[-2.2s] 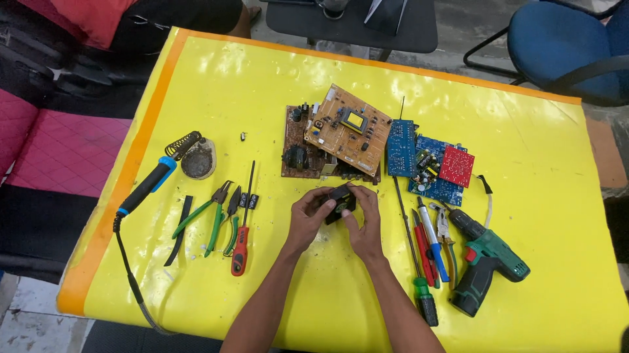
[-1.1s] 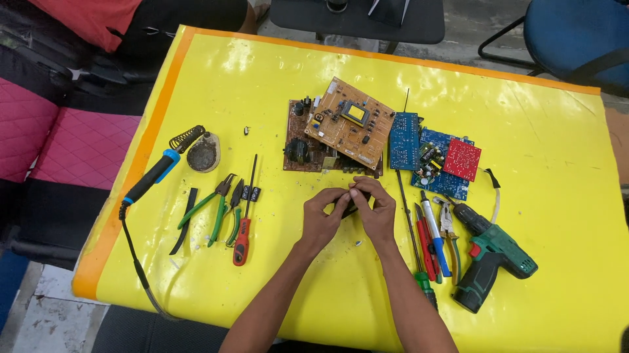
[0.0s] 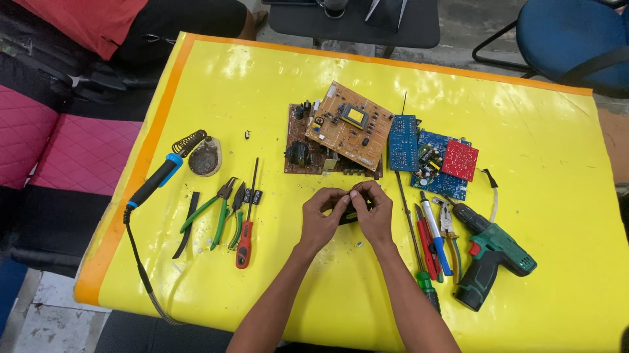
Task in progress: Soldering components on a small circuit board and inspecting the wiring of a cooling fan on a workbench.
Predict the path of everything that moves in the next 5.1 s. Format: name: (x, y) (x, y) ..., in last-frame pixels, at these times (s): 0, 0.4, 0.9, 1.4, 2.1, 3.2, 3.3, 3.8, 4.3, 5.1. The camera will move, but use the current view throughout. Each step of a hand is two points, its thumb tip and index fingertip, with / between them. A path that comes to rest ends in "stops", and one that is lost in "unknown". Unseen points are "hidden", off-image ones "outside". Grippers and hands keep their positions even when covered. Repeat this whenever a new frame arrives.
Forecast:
small black cooling fan with wires: (350, 210) (347, 209) (342, 208) (342, 215) (337, 209) (341, 211) (340, 210) (342, 209) (342, 210) (339, 205)
left hand: (348, 197)/(349, 194) (342, 195)/(345, 192) (340, 194)/(342, 191) (333, 189)/(339, 190) (331, 186)/(336, 191) (336, 170)/(339, 168) (335, 168)/(339, 167) (339, 172)/(341, 170) (338, 177)/(340, 173) (343, 173)/(342, 168)
right hand: (354, 190)/(352, 195) (352, 190)/(350, 192) (353, 191)/(350, 193) (356, 187)/(349, 184) (344, 185)/(342, 178) (347, 169)/(342, 164) (347, 169)/(345, 162) (352, 170)/(351, 166) (351, 174)/(351, 171) (355, 168)/(353, 170)

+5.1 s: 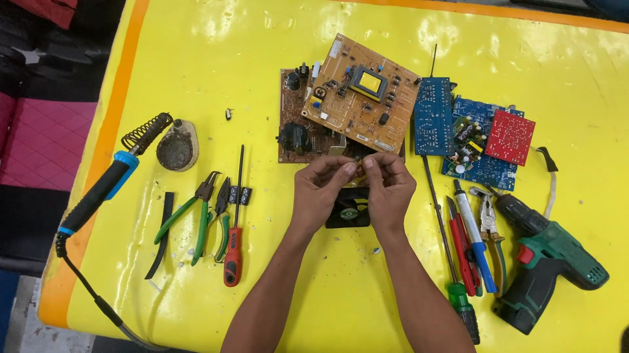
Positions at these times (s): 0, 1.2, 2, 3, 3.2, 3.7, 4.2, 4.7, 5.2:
right hand: (369, 158)/(366, 161) (363, 165)/(359, 164) (363, 162)/(356, 160) (359, 165)/(354, 161) (364, 163)/(357, 166) (365, 162)/(359, 168) (363, 165)/(358, 169) (361, 167)/(356, 165) (355, 167)/(351, 169)

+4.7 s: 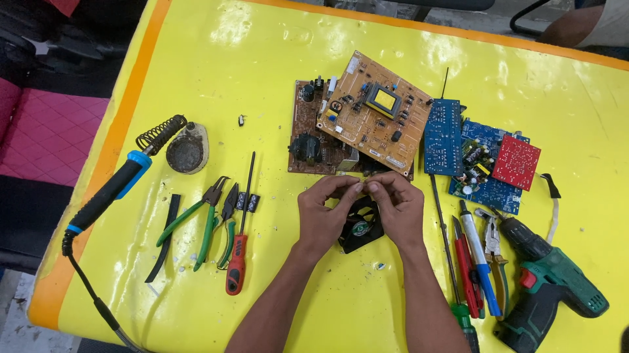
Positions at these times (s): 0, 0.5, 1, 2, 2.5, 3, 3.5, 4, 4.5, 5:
right hand: (373, 182)/(367, 179) (367, 181)/(362, 183) (373, 181)/(368, 179) (372, 183)/(370, 172) (380, 181)/(370, 182) (371, 187)/(369, 185) (382, 178)/(372, 189) (379, 181)/(372, 191) (377, 182)/(371, 188) (376, 182)/(370, 184)

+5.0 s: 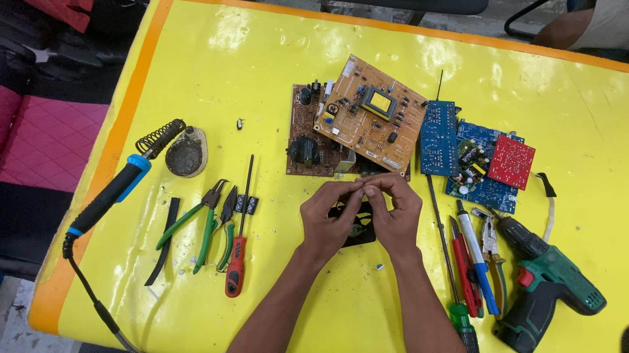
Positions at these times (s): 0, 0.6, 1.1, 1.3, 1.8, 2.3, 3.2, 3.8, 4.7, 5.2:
left hand: (358, 189)/(360, 181) (346, 184)/(346, 174) (326, 180)/(336, 177) (337, 182)/(338, 177) (341, 179)/(343, 172) (335, 180)/(342, 176) (334, 181)/(343, 176) (341, 182)/(348, 179) stops

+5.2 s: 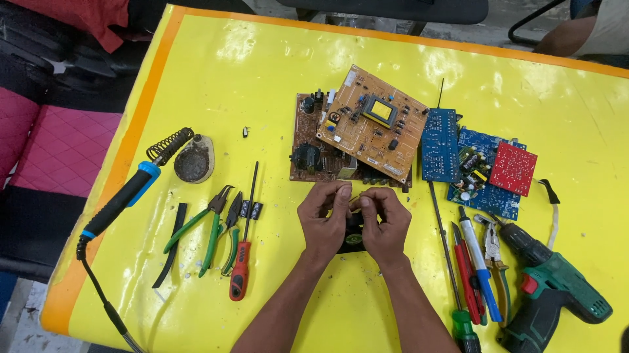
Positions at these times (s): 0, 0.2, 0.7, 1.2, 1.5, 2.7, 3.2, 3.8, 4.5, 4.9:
right hand: (370, 196)/(363, 197) (373, 197)/(363, 198) (364, 202)/(365, 181) (370, 194)/(359, 198) (369, 194)/(362, 198) stops

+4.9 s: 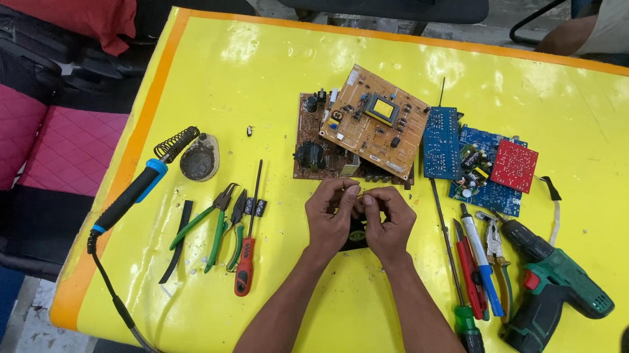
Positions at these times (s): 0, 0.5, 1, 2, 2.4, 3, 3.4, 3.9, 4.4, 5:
left hand: (351, 186)/(357, 183) (355, 189)/(361, 183) (362, 198)/(347, 169) (366, 195)/(369, 189) (365, 195)/(367, 189) (359, 195)/(362, 190) (356, 193)/(360, 188) (358, 195)/(361, 189) (361, 196)/(365, 191) (364, 197)/(367, 193)
right hand: (374, 193)/(367, 198) (380, 192)/(371, 199) (376, 190)/(369, 189) (384, 185)/(377, 191) (384, 186)/(376, 190) (381, 189)/(372, 197) (378, 192)/(373, 192) (384, 189)/(377, 194) stops

